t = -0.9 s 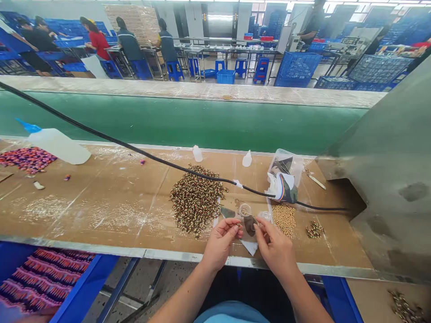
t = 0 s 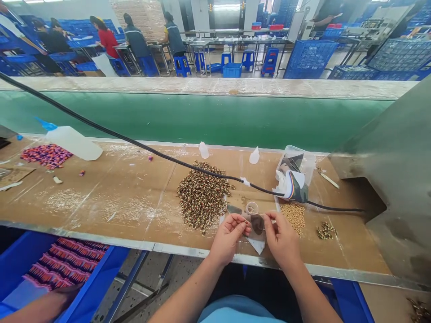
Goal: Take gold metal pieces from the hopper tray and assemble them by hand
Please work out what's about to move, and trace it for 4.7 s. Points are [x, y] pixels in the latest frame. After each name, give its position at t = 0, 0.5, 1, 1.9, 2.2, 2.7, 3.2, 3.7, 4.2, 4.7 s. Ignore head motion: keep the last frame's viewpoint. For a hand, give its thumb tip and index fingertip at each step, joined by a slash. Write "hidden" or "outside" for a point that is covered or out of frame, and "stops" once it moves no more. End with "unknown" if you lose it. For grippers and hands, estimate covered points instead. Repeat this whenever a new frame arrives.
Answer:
thin wooden stick: [259, 214] [257, 224] [256, 224] [261, 215] [257, 211] [257, 211] [256, 222] [255, 222] [257, 210] [265, 228]
right hand: [266, 217]/[264, 218] [268, 225]/[266, 228] [267, 225]/[265, 229] [270, 217]/[269, 219] [264, 211]/[261, 213] [265, 212]/[263, 215] [267, 222]/[265, 225] [265, 223]/[263, 226] [266, 212]/[260, 212] [313, 244]/[307, 247]

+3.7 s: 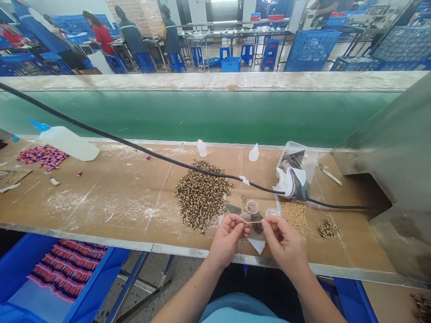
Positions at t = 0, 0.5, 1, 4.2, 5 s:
thin wooden stick: [255, 222] [257, 209] [266, 227] stops
right hand: [265, 223]/[263, 226] [265, 211]/[260, 212] [314, 244]/[308, 246] [291, 236]/[288, 235] [304, 236]/[298, 238]

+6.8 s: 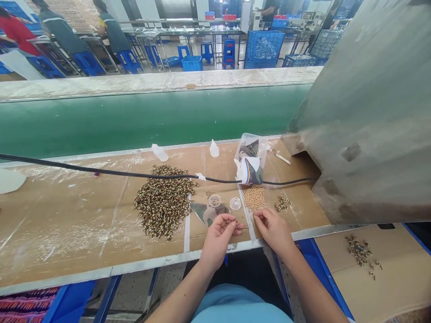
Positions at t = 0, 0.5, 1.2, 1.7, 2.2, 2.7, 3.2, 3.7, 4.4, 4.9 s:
right hand: [258, 216]/[255, 218] [255, 215]/[254, 218] [245, 225]/[241, 225] [246, 225]/[243, 227] [245, 226]/[242, 229] [244, 227]/[241, 230] [243, 226]/[239, 228] [246, 234]/[236, 226] [246, 235]/[237, 226] [243, 230]/[238, 229]

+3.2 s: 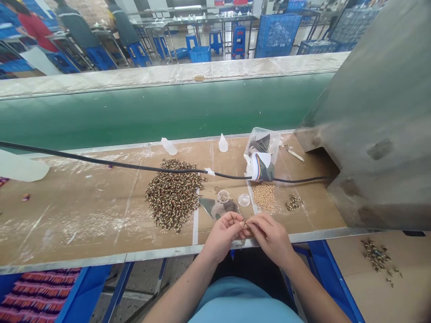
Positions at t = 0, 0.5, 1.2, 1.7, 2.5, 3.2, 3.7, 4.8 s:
small gold metal piece: [244, 223] [243, 221] [244, 221] [245, 225] [256, 219] [279, 207] hidden [275, 208]
left hand: [247, 223]/[242, 222] [246, 222]/[240, 221] [245, 222]/[240, 221] [246, 225]/[242, 225] [250, 227]/[245, 223] [194, 209]/[198, 209] [192, 211]/[194, 209] [191, 210]/[195, 212]
right hand: [252, 223]/[248, 225] [255, 231]/[246, 223] [256, 233]/[246, 223] [252, 228]/[247, 226] [263, 222]/[261, 221] [281, 210]/[285, 210] [254, 211]/[252, 209] [231, 201]/[230, 202]

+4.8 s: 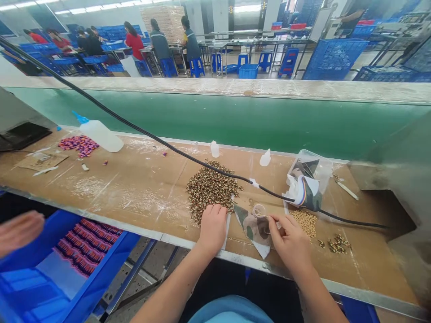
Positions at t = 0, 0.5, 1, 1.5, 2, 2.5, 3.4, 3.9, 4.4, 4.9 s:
small gold metal piece: hidden [241, 220] [252, 228] [252, 229] [252, 229] [252, 230] [250, 229] stops
thin wooden stick: [267, 232] [268, 217] [269, 224] [264, 230] [262, 231] [267, 219] [264, 215] [261, 227] [260, 227] [261, 214]
left hand: [223, 213]/[225, 216] [239, 218]/[239, 219] [253, 228]/[251, 226] [254, 229]/[249, 228] [253, 228]/[250, 229] [252, 229]/[248, 229] stops
right hand: [272, 219]/[268, 219] [277, 218]/[274, 220] [282, 226]/[279, 227] [276, 231]/[273, 234] [274, 233]/[271, 236] [277, 221]/[273, 222] [274, 215]/[269, 217] [272, 228]/[269, 232] [271, 228]/[267, 231] [272, 219]/[266, 214]

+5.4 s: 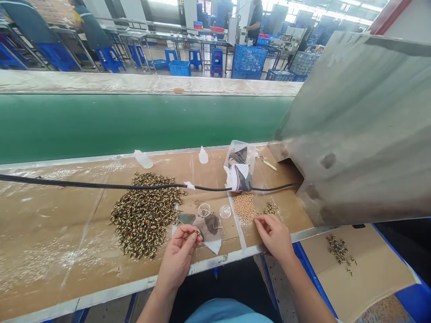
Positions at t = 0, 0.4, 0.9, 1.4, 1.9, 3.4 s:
small gold metal piece: [197, 232] [195, 232] [198, 232] [214, 231] [216, 230] [217, 228]
left hand: [198, 235]/[195, 231] [198, 235]/[195, 232] [195, 234]/[195, 232] [214, 236]/[212, 232] [216, 232]/[213, 231] [218, 231]/[214, 231]

